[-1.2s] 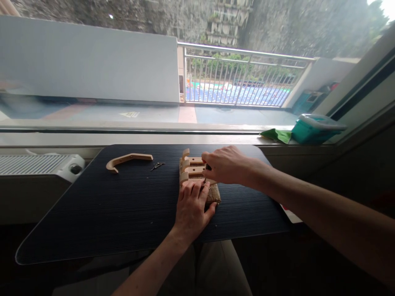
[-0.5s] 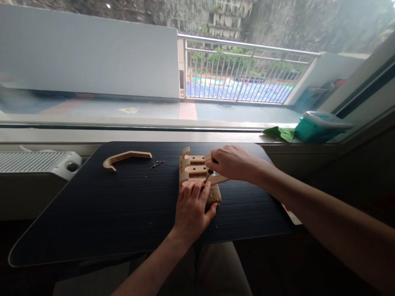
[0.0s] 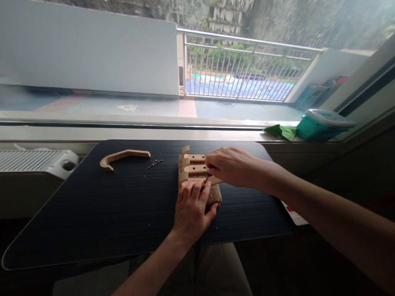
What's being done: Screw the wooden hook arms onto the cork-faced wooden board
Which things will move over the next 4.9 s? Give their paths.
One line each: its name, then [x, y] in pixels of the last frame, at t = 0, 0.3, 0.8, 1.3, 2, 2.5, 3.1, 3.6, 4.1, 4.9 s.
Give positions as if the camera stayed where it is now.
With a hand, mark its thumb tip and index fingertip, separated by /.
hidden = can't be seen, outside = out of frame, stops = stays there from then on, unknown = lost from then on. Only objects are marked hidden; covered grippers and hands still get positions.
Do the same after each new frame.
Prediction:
right hand: [210, 168]/[214, 170] [205, 163]/[215, 167] [209, 168]/[211, 170] [205, 166]/[209, 165] [209, 171]/[212, 166] [212, 171]/[214, 173] [217, 173]/[215, 176] [210, 168]/[214, 167] [215, 173]/[214, 175] [216, 174]/[214, 174]

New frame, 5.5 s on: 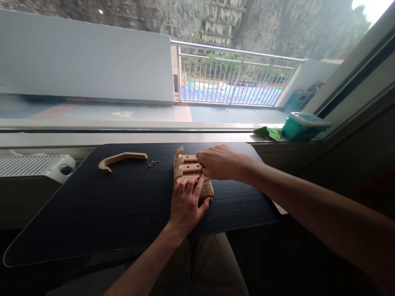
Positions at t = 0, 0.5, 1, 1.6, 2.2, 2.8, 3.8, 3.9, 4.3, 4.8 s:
small black-handled screwdriver: [202, 170] [200, 172] [202, 170] [201, 168] [199, 169] [199, 165] [226, 167] [227, 169] [226, 171] [225, 174]
small metal screw: [149, 166] [149, 166] [149, 166] [149, 166] [149, 166] [149, 166] [149, 166] [149, 166] [151, 165] [164, 165]
left hand: [207, 197]/[205, 179] [207, 197]/[204, 179] [207, 197]/[204, 179] [207, 198]/[204, 180] [207, 197]/[203, 179] [207, 196]/[204, 179] [138, 169]/[140, 167] [142, 164]/[143, 163] [146, 167]/[150, 165] [142, 166]/[143, 158]
right hand: [203, 170]/[201, 165] [196, 162]/[202, 165] [206, 167]/[205, 168] [204, 171]/[201, 166] [197, 161]/[203, 162] [200, 168]/[199, 168] [232, 172]/[229, 168] [233, 173]/[229, 169] [234, 173]/[229, 171] [230, 177]/[226, 174]

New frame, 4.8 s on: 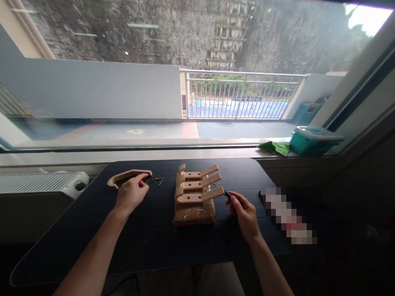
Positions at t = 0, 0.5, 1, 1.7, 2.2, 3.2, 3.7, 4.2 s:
small black-handled screwdriver: [226, 194] [227, 195] [227, 196] [227, 196] [227, 192] [203, 194] [202, 194] [199, 194]
small metal screw: [165, 184] [182, 186] hidden hidden hidden hidden hidden [185, 199]
left hand: [145, 185]/[147, 176] [182, 188]/[183, 184] [191, 193]/[193, 194] [192, 195]/[194, 197] [191, 195]/[194, 197] [188, 196]/[195, 175] [188, 196]/[196, 178] [178, 200]/[175, 191]
right hand: [232, 197]/[227, 194] [232, 198]/[228, 194] [232, 198]/[228, 194] [232, 199]/[228, 194] [234, 195]/[229, 191] [207, 195]/[203, 193] [206, 195]/[202, 196] [204, 193]/[199, 194]

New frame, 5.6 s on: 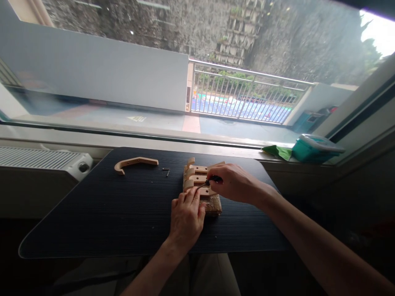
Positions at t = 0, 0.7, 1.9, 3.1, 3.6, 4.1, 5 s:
small black-handled screwdriver: [209, 182] [198, 180] [198, 181] [199, 182] [198, 177] [199, 179] [199, 184]
right hand: [215, 182]/[211, 185] [200, 174]/[203, 175] [201, 178]/[200, 174] [199, 177]/[201, 174] [200, 179]/[198, 176] [204, 180]/[203, 181] [200, 182]/[201, 177]

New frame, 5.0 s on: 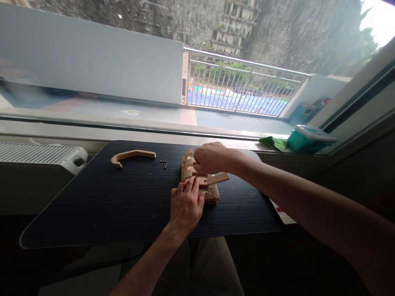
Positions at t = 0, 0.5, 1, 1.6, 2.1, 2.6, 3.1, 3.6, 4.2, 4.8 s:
small black-handled screwdriver: [197, 173] [197, 167] [200, 166] [199, 168] [200, 168] [198, 171] [199, 167] stops

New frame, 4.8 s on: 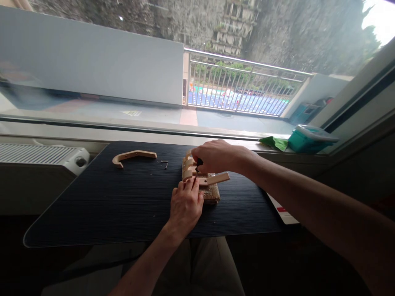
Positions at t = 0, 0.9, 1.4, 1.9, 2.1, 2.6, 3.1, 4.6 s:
small black-handled screwdriver: [199, 164] [199, 164] [202, 165] [198, 174] [201, 168] [198, 172] stops

